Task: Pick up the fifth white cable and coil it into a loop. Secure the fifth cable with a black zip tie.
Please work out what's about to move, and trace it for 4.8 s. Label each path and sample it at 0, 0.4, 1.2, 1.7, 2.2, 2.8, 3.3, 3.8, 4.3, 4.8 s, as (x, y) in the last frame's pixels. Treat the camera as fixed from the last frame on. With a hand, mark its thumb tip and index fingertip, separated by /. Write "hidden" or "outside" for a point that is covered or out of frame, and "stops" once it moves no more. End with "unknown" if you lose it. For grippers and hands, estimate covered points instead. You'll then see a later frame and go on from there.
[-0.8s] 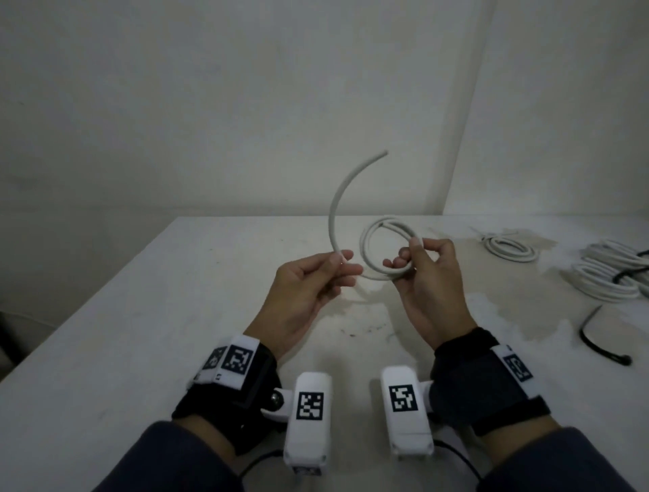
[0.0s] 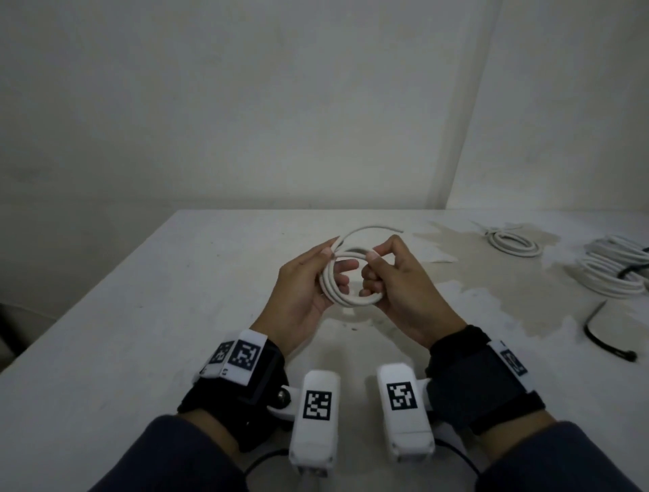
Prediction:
white cable: (351, 276) (347, 283) (349, 283) (340, 281) (355, 287) (373, 322) (394, 321) (370, 307) (371, 310) (382, 314)
black zip tie: (597, 339) (597, 339) (597, 339) (597, 339) (597, 339) (597, 339) (601, 345) (435, 246) (406, 254) (397, 280)
left hand: (329, 250)/(345, 239) (331, 249)/(355, 249) (343, 249)/(352, 249) (329, 245)/(341, 248) (336, 260)/(345, 260) (363, 287)/(381, 287) (384, 283)/(399, 286) (362, 272)/(358, 279) (365, 272)/(368, 279) (377, 266)/(379, 281)
right hand: (367, 252)/(372, 262) (360, 256)/(362, 265) (357, 256)/(360, 265) (363, 258)/(362, 261) (363, 264)/(364, 260) (375, 290)/(376, 290) (561, 322)/(569, 326) (418, 259)/(409, 250) (380, 283)/(389, 275) (386, 292)/(391, 285)

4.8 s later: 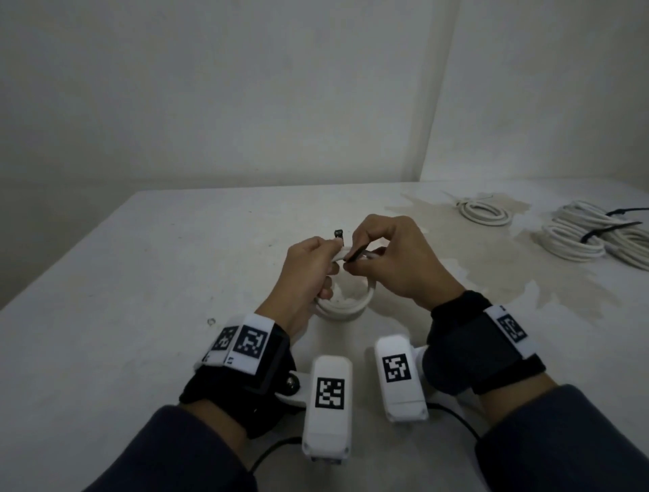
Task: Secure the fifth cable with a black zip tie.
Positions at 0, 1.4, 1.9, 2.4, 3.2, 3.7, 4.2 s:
white cable: (345, 289) (341, 286) (340, 285) (351, 286) (347, 287) (364, 301) (346, 299)
black zip tie: (351, 254) (342, 244) (343, 245) (355, 240) (346, 236) (378, 247) (357, 240)
left hand: (339, 241)/(340, 256) (339, 230)/(354, 233) (339, 230)/(355, 238) (346, 231)/(362, 238) (335, 235)/(349, 237) (362, 247)/(376, 266) (340, 247)/(358, 262)
right hand: (348, 267)/(353, 259) (347, 245)/(333, 217) (345, 240)/(334, 222) (355, 224)/(351, 224) (346, 239)/(344, 221) (388, 210)/(388, 216) (351, 230)/(359, 229)

